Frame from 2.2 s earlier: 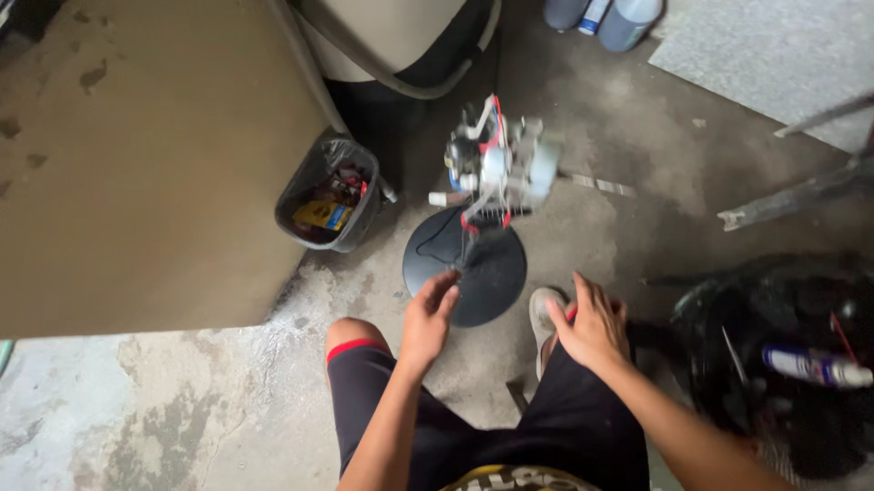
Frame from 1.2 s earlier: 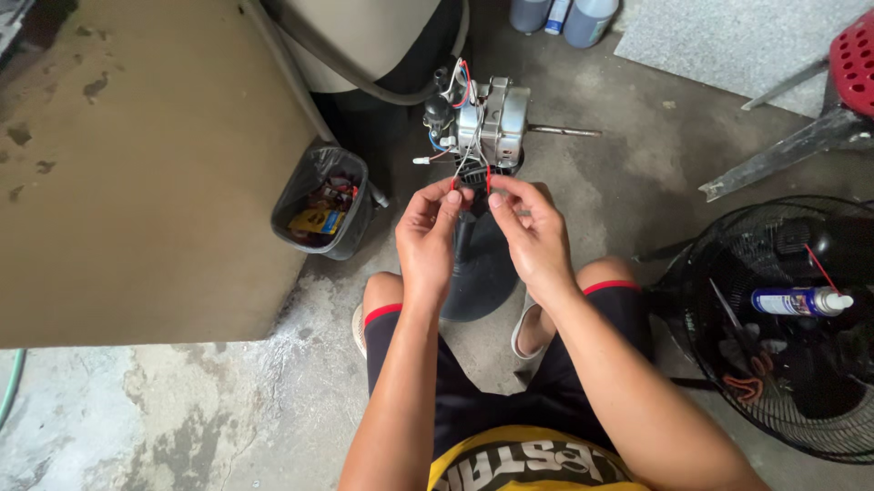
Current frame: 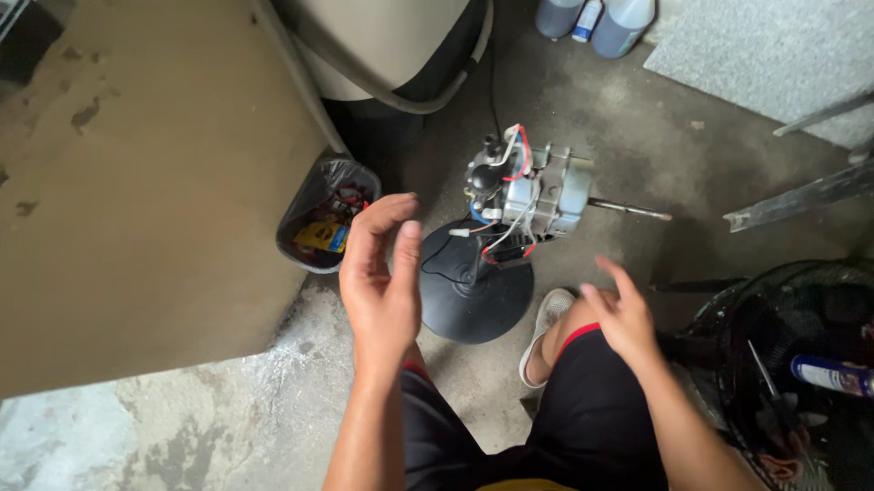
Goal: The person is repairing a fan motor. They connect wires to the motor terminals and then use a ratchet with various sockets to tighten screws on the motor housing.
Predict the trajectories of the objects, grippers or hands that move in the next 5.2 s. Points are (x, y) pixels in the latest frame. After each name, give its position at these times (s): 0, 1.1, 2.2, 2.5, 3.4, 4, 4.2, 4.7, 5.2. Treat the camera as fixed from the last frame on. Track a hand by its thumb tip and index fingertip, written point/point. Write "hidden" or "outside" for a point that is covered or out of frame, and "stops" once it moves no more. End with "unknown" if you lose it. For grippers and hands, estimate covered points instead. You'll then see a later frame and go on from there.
pedestal fan with exposed motor and wires: (541, 194) (521, 193) (521, 286) (521, 285) (520, 289) (516, 287) (516, 287) (513, 293) (506, 294)
left hand: (413, 227)/(412, 211) (399, 273)/(393, 251) (530, 232)/(531, 199) (521, 221)/(513, 211) (534, 228)/(545, 216) (532, 228)/(539, 213) (530, 226)/(535, 210) (527, 229)/(524, 212) (535, 224)/(532, 212)
right hand: (584, 289)/(600, 260) (470, 262)/(479, 254) (571, 225)/(553, 205) (545, 234)/(548, 202) (551, 227)/(578, 229) (550, 224)/(563, 215) (546, 221)/(556, 210) (544, 225)/(588, 201) (543, 218)/(595, 202)

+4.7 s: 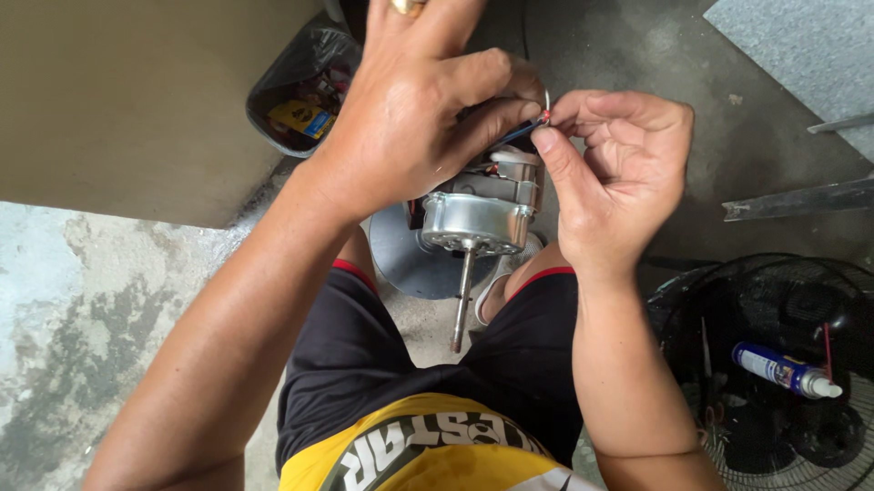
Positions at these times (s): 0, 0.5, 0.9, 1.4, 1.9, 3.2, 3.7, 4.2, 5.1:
pedestal fan with exposed motor and wires: (479, 200) (471, 201) (462, 206) (473, 211) (475, 212) (463, 216) (451, 216) stops
left hand: (517, 122)/(519, 94) (529, 117)/(530, 99) (533, 106)/(539, 85) (529, 128)/(514, 105) (523, 147)/(523, 132) (525, 140)/(536, 138) (512, 145)/(530, 135) (513, 141)/(528, 135) (510, 138)/(521, 128)
right hand: (541, 131)/(603, 107) (543, 122)/(611, 113) (539, 126)/(650, 70) (548, 134)/(652, 70) (538, 151)/(588, 123) (544, 148)/(556, 137) (532, 139)/(581, 88) (533, 139)/(582, 82) (527, 138)/(552, 118)

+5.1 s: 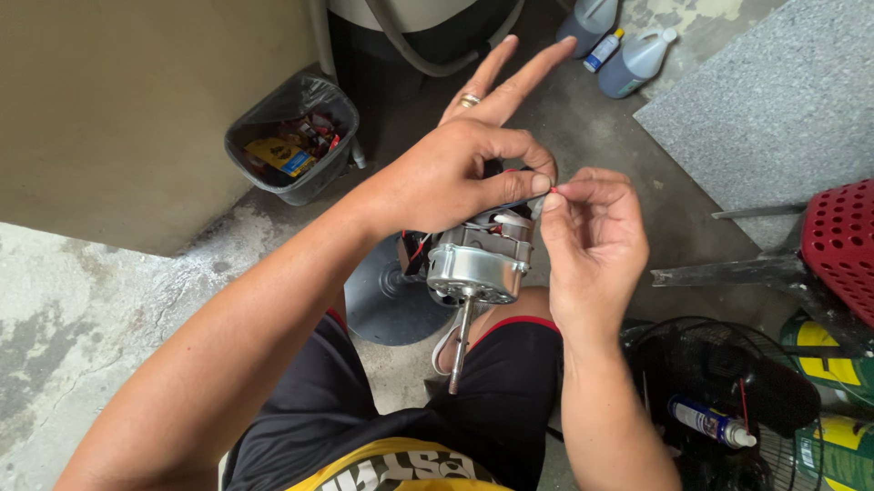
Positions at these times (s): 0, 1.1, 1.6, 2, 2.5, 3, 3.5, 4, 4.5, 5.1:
pedestal fan with exposed motor and wires: (479, 256) (507, 250) (498, 257) (487, 260) (487, 264) (484, 257) (482, 261) (479, 259) (481, 262) (480, 278)
left hand: (538, 197)/(547, 190) (556, 196)/(565, 180) (558, 200)/(561, 189) (552, 202)/(550, 186) (547, 203)/(548, 191) (550, 206)/(554, 192) (557, 232)/(541, 198) (555, 215)/(545, 199) (545, 228)/(550, 207) (541, 238)/(549, 216)
right hand: (549, 199)/(573, 185) (568, 204)/(580, 198) (591, 205)/(597, 203) (573, 204)/(577, 199) (569, 209)/(582, 210) (575, 206)/(581, 200) (570, 200)/(578, 193) (566, 200)/(576, 194) (571, 204)/(573, 202) (579, 209)/(580, 202)

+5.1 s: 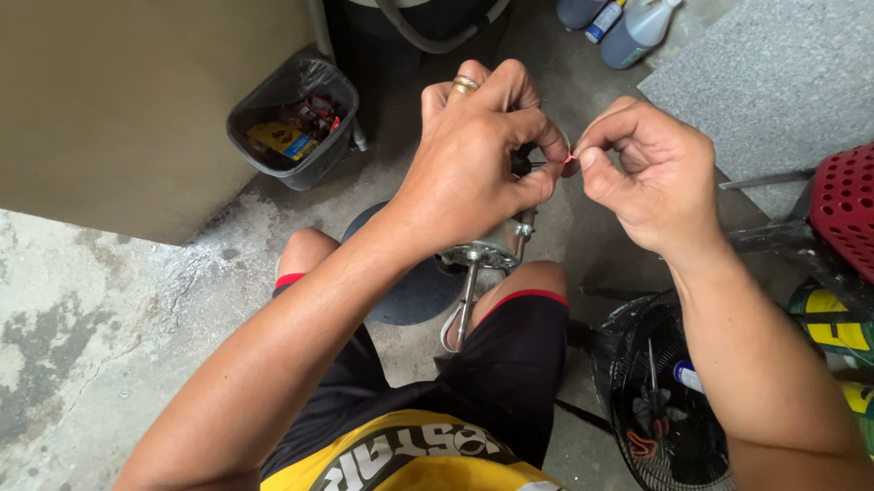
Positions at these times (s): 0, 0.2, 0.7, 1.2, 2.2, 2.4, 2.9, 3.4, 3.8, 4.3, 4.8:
pedestal fan with exposed motor and wires: (486, 229) (486, 232) (490, 235) (495, 221) (499, 215) (501, 216) (500, 217) (501, 217) (503, 216) (513, 216) (527, 212)
left hand: (547, 184)/(555, 160) (545, 179)/(555, 159) (545, 183)/(559, 159) (551, 161)/(572, 144) (574, 120)/(564, 110) (572, 119)/(561, 113) (571, 127)/(569, 119) (558, 124)/(572, 115) (566, 132)/(583, 117) (585, 136)/(592, 113) (591, 131)/(602, 118)
right hand: (585, 156)/(585, 149) (588, 153)/(585, 149) (566, 173)/(587, 155) (569, 166)/(589, 157) (570, 155)/(589, 149) (570, 156)/(589, 150) (567, 158)/(606, 163) (569, 157)/(607, 157) (569, 160)/(610, 158) (578, 159)/(617, 152) (584, 155)/(629, 143)

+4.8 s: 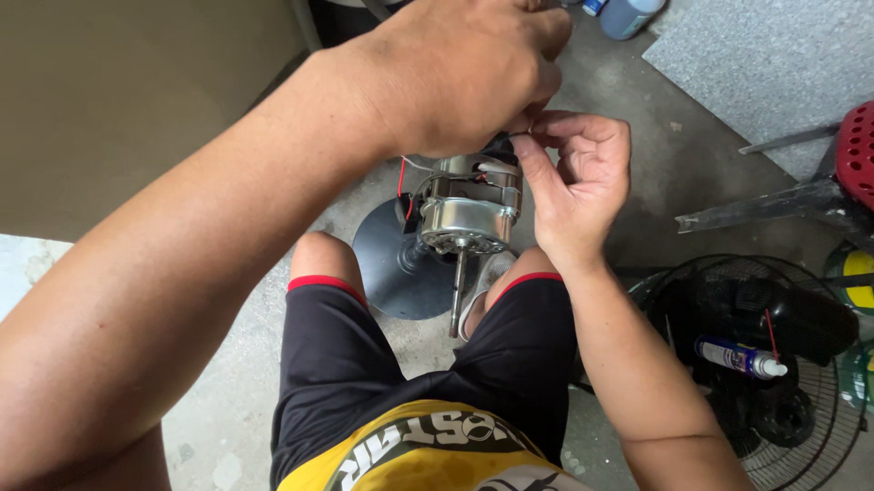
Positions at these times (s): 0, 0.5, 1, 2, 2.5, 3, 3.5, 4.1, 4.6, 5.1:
pedestal fan with exposed motor and wires: (470, 205) (463, 208) (465, 197) (423, 197) (434, 195) (453, 207) (479, 207) (468, 203) (488, 138) (467, 110)
left hand: (511, 119)/(522, 105) (510, 120)/(537, 75) (378, 248)/(368, 220) (409, 223)/(404, 206) (383, 177)/(373, 163) (419, 149)/(413, 133) (422, 254)/(432, 194) (469, 273)/(446, 191) (474, 208)/(451, 146) (465, 178)/(444, 116)
right hand: (520, 142)/(559, 124) (534, 149)/(568, 124) (528, 243)/(516, 226) (544, 250)/(542, 231) (556, 258)/(558, 246) (568, 272)/(568, 260) (428, 276)/(438, 250) (461, 241)/(535, 218) (504, 193)/(540, 138) (471, 163)/(531, 96)

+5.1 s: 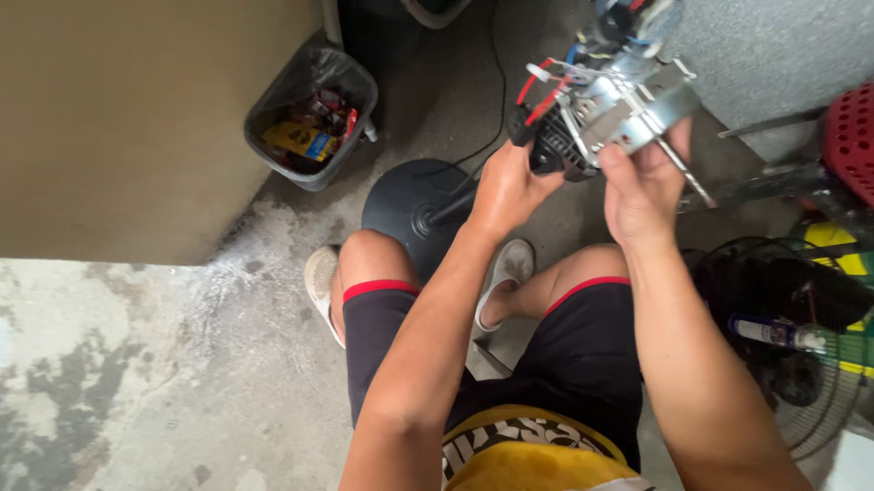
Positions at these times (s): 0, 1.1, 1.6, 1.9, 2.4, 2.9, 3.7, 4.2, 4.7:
left hand: (560, 170)/(545, 106) outside outside unknown
right hand: (605, 155)/(659, 87) (428, 187)/(414, 233) (445, 184)/(427, 221) (441, 177)/(426, 218) (462, 192)/(446, 225) (443, 80)/(428, 97) (327, 44)/outside outside outside

